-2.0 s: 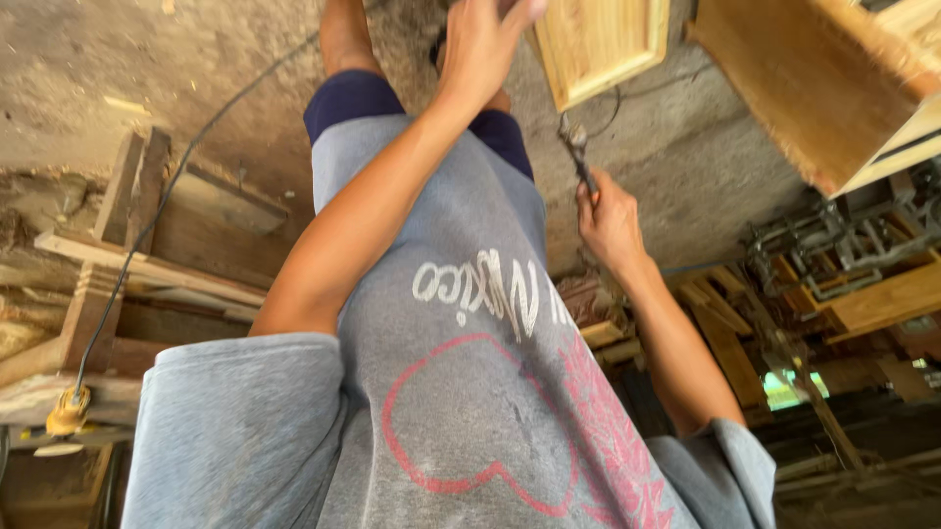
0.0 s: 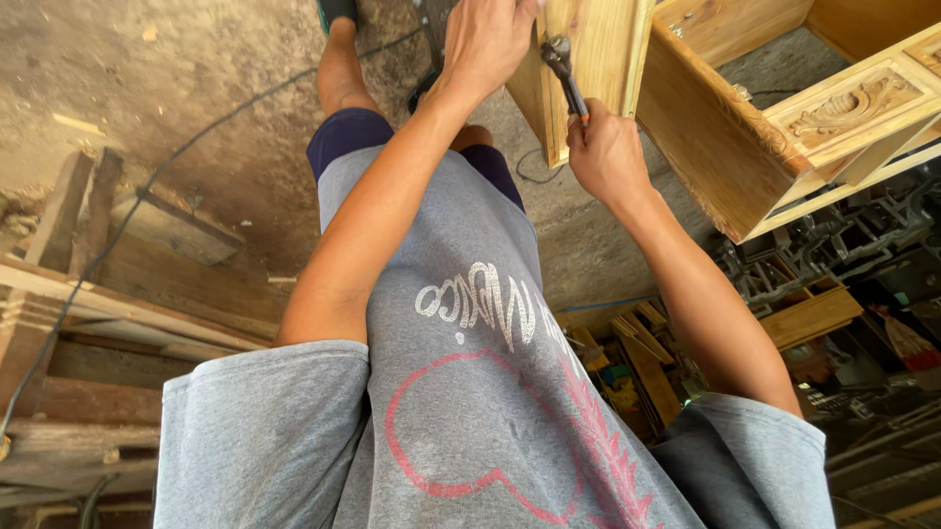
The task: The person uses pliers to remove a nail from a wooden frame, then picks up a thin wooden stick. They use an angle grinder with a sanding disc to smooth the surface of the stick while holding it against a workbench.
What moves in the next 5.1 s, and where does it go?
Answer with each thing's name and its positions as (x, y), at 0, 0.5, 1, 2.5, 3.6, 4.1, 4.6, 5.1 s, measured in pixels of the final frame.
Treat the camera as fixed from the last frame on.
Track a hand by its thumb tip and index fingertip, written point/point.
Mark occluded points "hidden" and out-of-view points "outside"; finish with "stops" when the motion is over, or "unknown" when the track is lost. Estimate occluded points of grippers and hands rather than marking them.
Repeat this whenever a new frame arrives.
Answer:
black pincer pliers with orange handles: (569, 88) (563, 52) (556, 118) (558, 142) (254, 320) (207, 435) (254, 376) (302, 363)
small metal nail: hidden hidden hidden hidden (321, 423) (169, 462) outside outside
right hand: (573, 120)/(578, 128) (579, 87)/(592, 99) (550, 139)/(555, 148) (562, 157)/(550, 154) (268, 328)/(268, 309) (217, 441)/(220, 422) (261, 385)/(269, 371) (302, 370)/(305, 361)

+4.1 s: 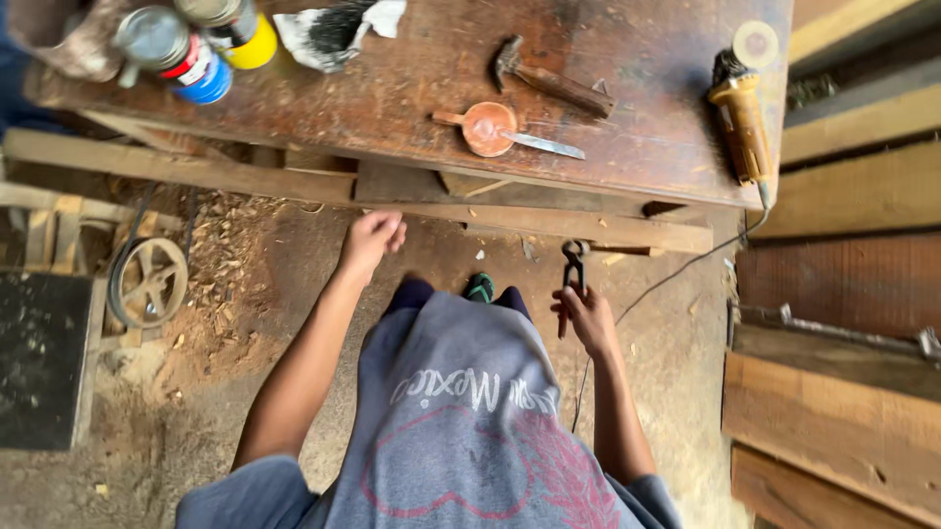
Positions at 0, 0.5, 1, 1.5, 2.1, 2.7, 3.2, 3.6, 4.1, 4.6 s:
black pincer pliers with orange handles: (570, 282) (565, 297) (544, 323) (488, 184) hidden hidden hidden hidden hidden hidden
small metal nail: (549, 212) (613, 77) (646, 72) hidden hidden hidden hidden hidden hidden hidden
left hand: (395, 223)/(401, 222) (608, 70)/(613, 72) (587, 80)/(597, 74) (479, 175)/(477, 169) (495, 266)/(516, 256) (483, 507)/(483, 504) outside outside outside outside
right hand: (569, 292)/(564, 291) (550, 326)/(540, 326) (514, 342)/(509, 341) (448, 225)/(473, 199) (516, 406)/(525, 404) outside/(496, 524) outside outside outside outside

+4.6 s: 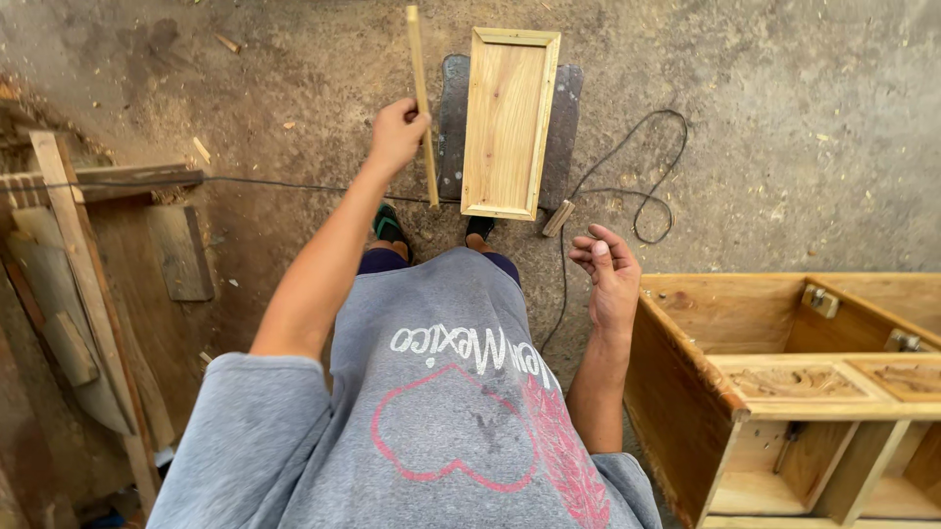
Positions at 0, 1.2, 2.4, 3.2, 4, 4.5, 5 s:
thin wooden molding stick: (423, 106) (217, 131) outside outside stops
left hand: (426, 115)/(426, 116) (299, 189)/(282, 160) (74, 103)/(46, 102) outside outside outside outside
right hand: (600, 245)/(596, 229) (340, 10)/(335, 11) outside outside outside outside outside

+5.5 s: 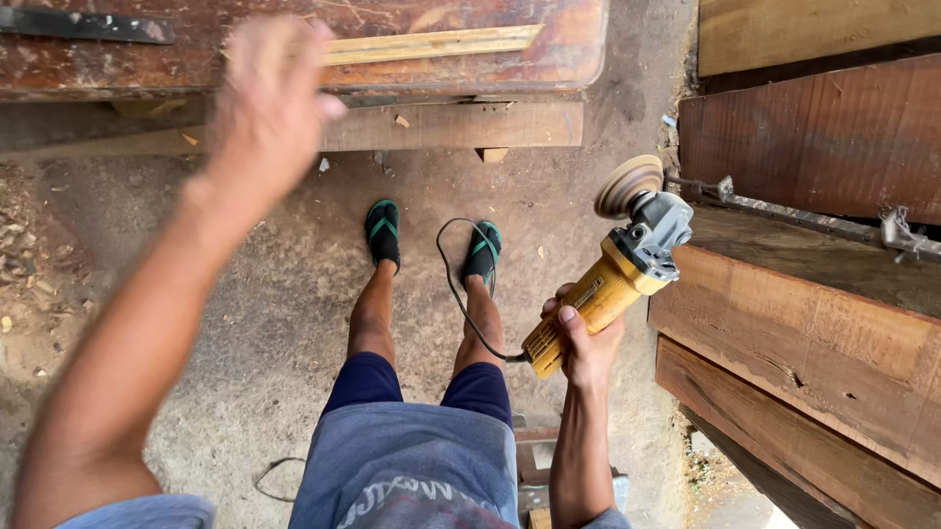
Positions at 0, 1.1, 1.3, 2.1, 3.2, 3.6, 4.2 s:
thin wooden molding stick: (394, 47) outside outside outside outside outside outside
yellow angle grinder with sanding disc: (617, 275) (511, 193) (524, 201) (491, 192) (503, 210) (473, 180) (508, 174)
left hand: (336, 106)/(321, 48) (374, 66)/(386, 45) (376, 67)/(385, 47) (367, 57)/(383, 36) (368, 69)/(382, 37) (360, 67)/(376, 37) (350, 65)/(376, 42)
right hand: (566, 311)/(572, 291) (464, 251)/(503, 225) (471, 254)/(507, 234) (449, 247)/(494, 218) (458, 265)/(498, 238) (438, 244)/(480, 209) (456, 235)/(502, 207)

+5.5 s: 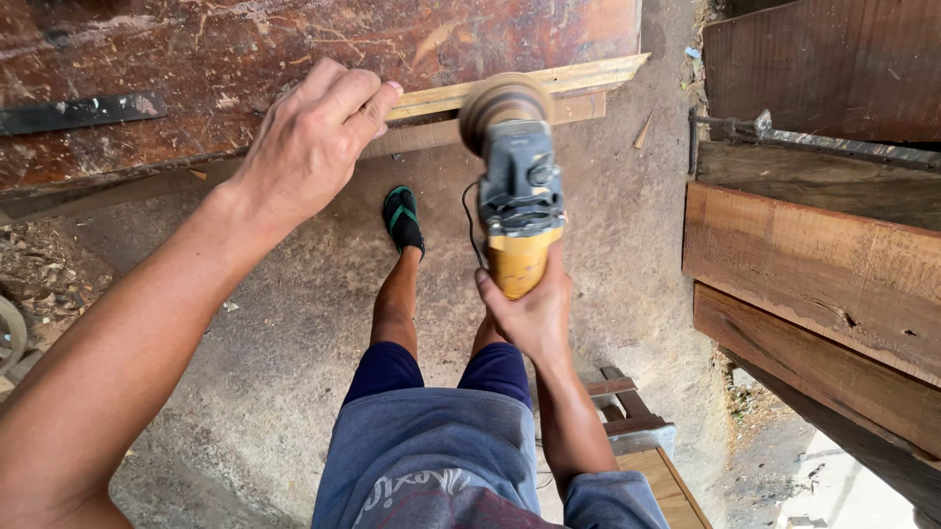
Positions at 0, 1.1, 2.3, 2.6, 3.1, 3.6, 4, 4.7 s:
thin wooden molding stick: (475, 94) (470, 95) (466, 100) (467, 100) (460, 97) (446, 97) (438, 95) (429, 93)
yellow angle grinder with sanding disc: (519, 210) (490, 219) (521, 213) (505, 212) (524, 206) (515, 210) (523, 205) (530, 202)
left hand: (368, 114)/(394, 85) (373, 128)/(387, 93) (370, 132)/(382, 95) (372, 129)/(388, 94) (363, 128)/(380, 92) (356, 129)/(374, 89) (351, 129)/(369, 87) (345, 126)/(361, 84)
right hand: (481, 272)/(527, 233) (462, 279)/(509, 244) (482, 271)/(531, 240) (471, 273)/(515, 239) (483, 264)/(531, 233) (488, 262)/(535, 230) (498, 257)/(540, 226) (502, 253)/(545, 220)

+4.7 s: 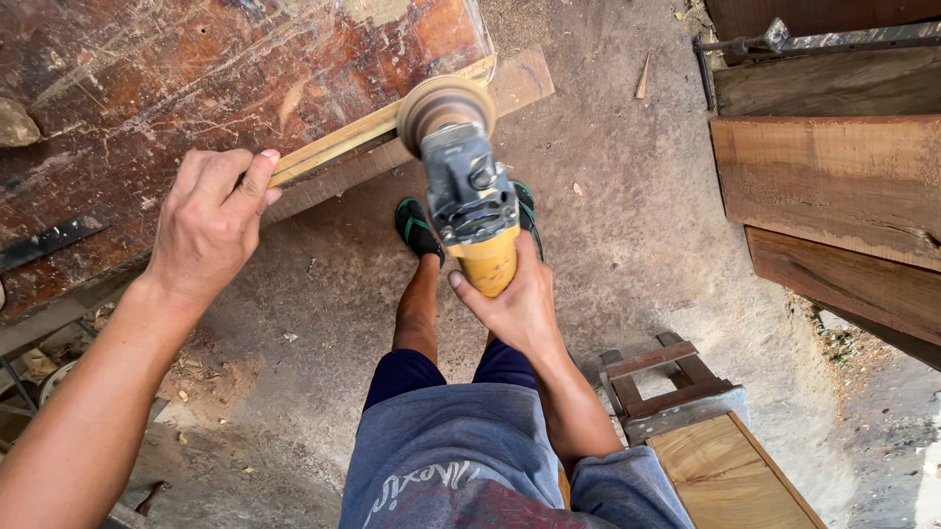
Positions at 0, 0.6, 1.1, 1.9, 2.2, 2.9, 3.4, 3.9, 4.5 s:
thin wooden molding stick: (346, 138) (345, 140) (352, 143) (352, 145) (352, 148) (349, 144) (321, 143) (338, 135) (353, 144)
yellow angle grinder with sanding disc: (475, 216) (500, 202) (509, 209) (515, 206) (485, 215) (635, 221) (662, 259) (559, 246) (455, 244)
left hand: (276, 191)/(273, 153) (275, 195)/(273, 156) (282, 195)/(279, 158) (284, 197)/(282, 162) (281, 198)/(280, 162) (279, 189)/(276, 161) (232, 186)/(252, 164) (269, 179)/(260, 155) (286, 189)/(271, 161)
right hand: (456, 274)/(497, 230) (467, 269)/(510, 233) (472, 275)/(516, 232) (477, 276)/(520, 235) (462, 284)/(506, 242) (557, 279)/(580, 251) (601, 312)/(624, 280) (509, 312)/(536, 278) (422, 308)/(459, 256)

